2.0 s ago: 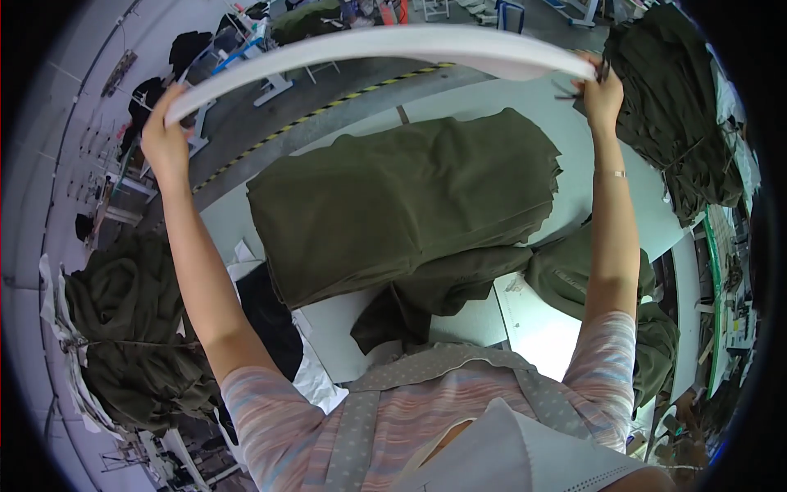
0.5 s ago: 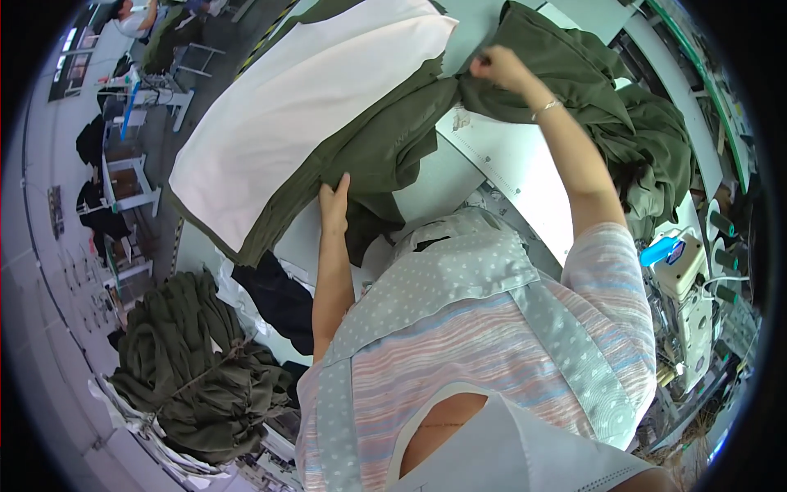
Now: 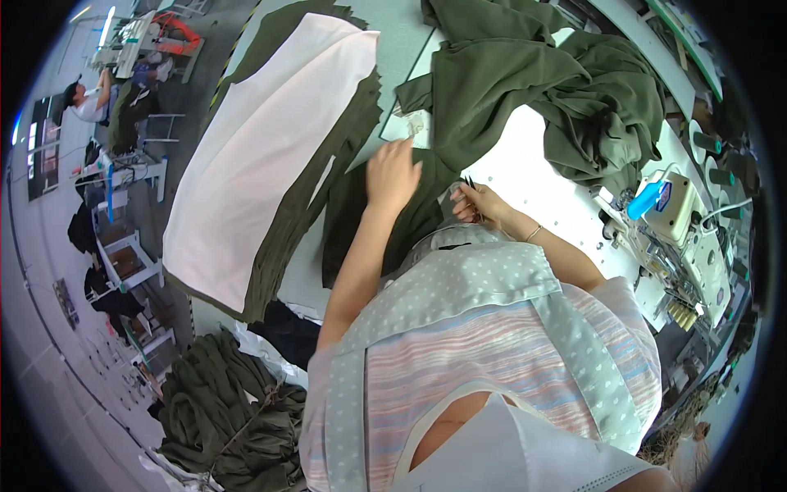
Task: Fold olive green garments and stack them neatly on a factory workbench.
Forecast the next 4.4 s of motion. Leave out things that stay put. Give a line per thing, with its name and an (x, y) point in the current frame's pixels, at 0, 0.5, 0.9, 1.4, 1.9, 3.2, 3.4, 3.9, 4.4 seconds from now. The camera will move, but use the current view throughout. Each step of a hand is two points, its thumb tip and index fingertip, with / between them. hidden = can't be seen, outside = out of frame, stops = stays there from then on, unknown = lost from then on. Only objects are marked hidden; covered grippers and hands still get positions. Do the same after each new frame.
thread snips: (470, 187) (439, 195) (446, 198) (442, 194) (420, 157) (452, 6) outside (345, 57) (464, 65)
olive green fabric panel: (381, 215) (393, 225) (377, 236) (376, 232) (387, 230) (259, 272) (244, 199) (253, 169) (288, 131)
olive green fabric panel: (486, 98) (486, 98) (486, 98) (486, 98) (486, 98) (486, 98) (486, 98) (486, 98) (524, 127)
left hand: (417, 166)/(407, 143) (423, 197)/(421, 177) (432, 204)/(429, 167) (441, 203)/(439, 168) (393, 177)/(382, 144) (122, 425)/(115, 413) (129, 363)/(128, 356) (209, 286)/(174, 298) (311, 240)/(289, 209)
right hand: (466, 179)/(457, 196) (443, 187)/(440, 206) (443, 192)/(450, 208) (445, 193)/(454, 208) (404, 182)/(428, 172) (430, 30)/(431, 17) outside (349, 64)/(319, 53) (456, 67)/(455, 58)

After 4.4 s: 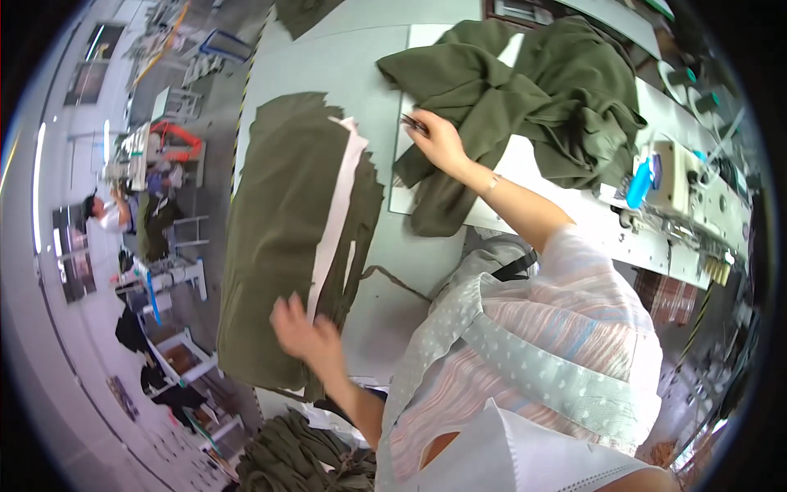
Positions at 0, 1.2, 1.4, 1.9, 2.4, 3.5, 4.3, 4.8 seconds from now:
thread snips: (416, 124) (432, 269) (438, 277) (448, 280) (370, 227) hidden hidden hidden
olive green fabric panel: (280, 234) (276, 277) (276, 277) (276, 277) (276, 277) (276, 277) hidden hidden
olive green fabric panel: (461, 172) (399, 297) (402, 310) (407, 306) (366, 282) (384, 230) (264, 249) (295, 248)
left hand: (323, 319)/(297, 297) (422, 284)/(413, 256) (421, 288)/(415, 259) (429, 293)/(427, 264) (335, 279)/(313, 253) (315, 349)/(299, 337) (251, 391)/(241, 375) (285, 383)/(277, 366)
right hand: (409, 130)/(406, 121) (425, 260)/(429, 273) (430, 269)/(436, 282) (430, 269)/(434, 282) (368, 275)/(351, 250) unknown

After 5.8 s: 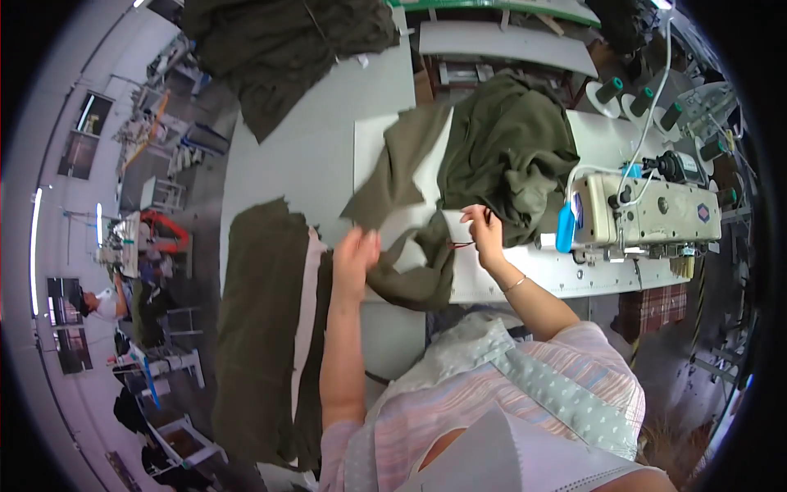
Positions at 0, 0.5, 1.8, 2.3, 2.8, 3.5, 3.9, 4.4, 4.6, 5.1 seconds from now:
thread snips: (487, 216) hidden hidden hidden hidden (408, 371) (384, 356) (251, 364) (223, 372) (315, 344)
olive green fabric panel: (418, 271) (423, 275) (406, 237) (262, 419) (353, 376) (367, 394) (375, 395) (303, 383) (240, 415) (193, 421)
olive green fabric panel: (400, 160) (394, 174) (331, 85) (79, 204) (340, 321) (367, 352) stops
left hand: (377, 232)/(369, 249) (386, 251)/(390, 262) (330, 218)/(332, 221) outside/(212, 489) (322, 420)/(311, 410) (394, 377)/(382, 355) (363, 378)/(341, 355) (257, 412)/(243, 403) (143, 441)/(123, 424) unknown
right hand: (455, 222)/(451, 225) (417, 107)/(402, 115) outside unknown

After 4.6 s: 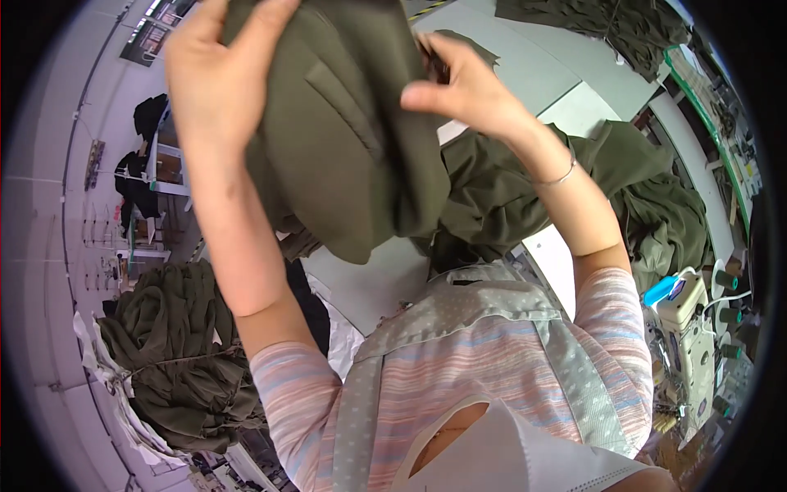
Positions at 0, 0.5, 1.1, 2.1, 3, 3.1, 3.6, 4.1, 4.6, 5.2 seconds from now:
thread snips: (433, 61) (467, 150) hidden (565, 221) hidden hidden hidden (466, 256) (476, 222) (566, 65)
olive green fabric panel: (344, 123) (266, 97) (355, 135) (354, 143) stops
olive green fabric panel: (486, 203) (486, 203) (486, 203) (500, 221) (452, 248) (451, 253) (437, 273) (429, 274) (440, 254) (474, 121)
right hand: (399, 96)/(412, 80) (451, 109)/(455, 110) (415, 26)/(412, 20) (559, 218)/(567, 216) (476, 266)/(470, 251) (461, 292)/(448, 287) (467, 255)/(464, 271) (457, 237)/(461, 256) (463, 220)/(466, 226) (560, 74)/(556, 52)

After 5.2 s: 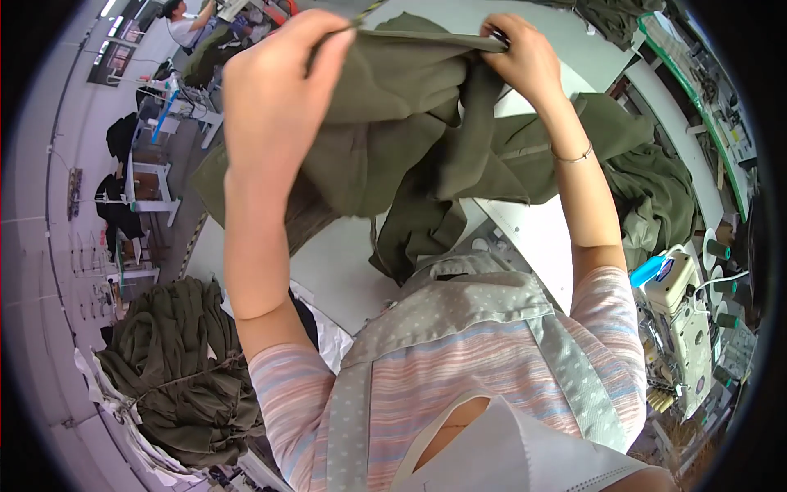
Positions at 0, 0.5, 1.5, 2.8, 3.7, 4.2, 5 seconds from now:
thread snips: (499, 37) hidden hidden hidden (521, 139) (495, 235) (475, 208)
olive green fabric panel: (393, 111) (434, 115) (129, 51) (354, 118) stops
olive green fabric panel: (430, 215) (430, 215) (430, 215) (420, 144) (392, 170) (429, 205) (455, 209)
left hand: (349, 41)/(341, 32) (333, 173)/(304, 161) unknown
right hand: (494, 47)/(487, 26) (568, 5)/outside unknown

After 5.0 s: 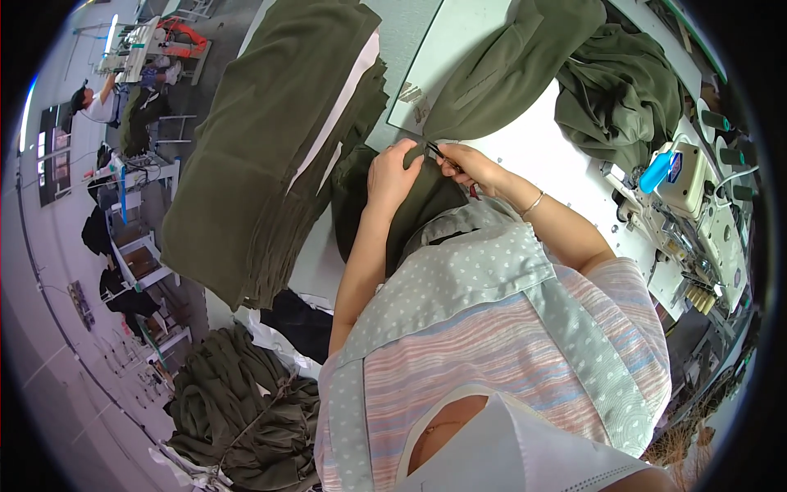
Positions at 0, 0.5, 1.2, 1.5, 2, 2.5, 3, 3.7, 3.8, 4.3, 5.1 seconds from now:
thread snips: (443, 157) (454, 165) (433, 35) (383, 108) outside hidden hidden hidden (283, 60) (553, 86) (514, 164)
olive green fabric panel: (400, 209) (403, 206) (244, 91) (204, 110) (116, 74) (229, 150) (238, 143) (247, 138) (248, 134) (283, 96) (283, 96)
olive green fabric panel: (510, 74) (510, 74) (510, 74) (510, 74) (510, 74) (510, 74) (510, 74) (510, 74) (510, 74) (514, 64) (512, 119)
left hand: (421, 156)/(412, 144) (431, 157)/(422, 147) (103, 98)/(85, 101) unknown
right hand: (441, 144)/(442, 163) (443, 138)/(447, 155) (406, 50)/(396, 34) (362, 118)/(360, 101) outside (336, 48)/(308, 49) (365, 53)/(344, 57) outside (298, 37)/(292, 42) (542, 82)/(547, 79) (513, 171)/(511, 167)

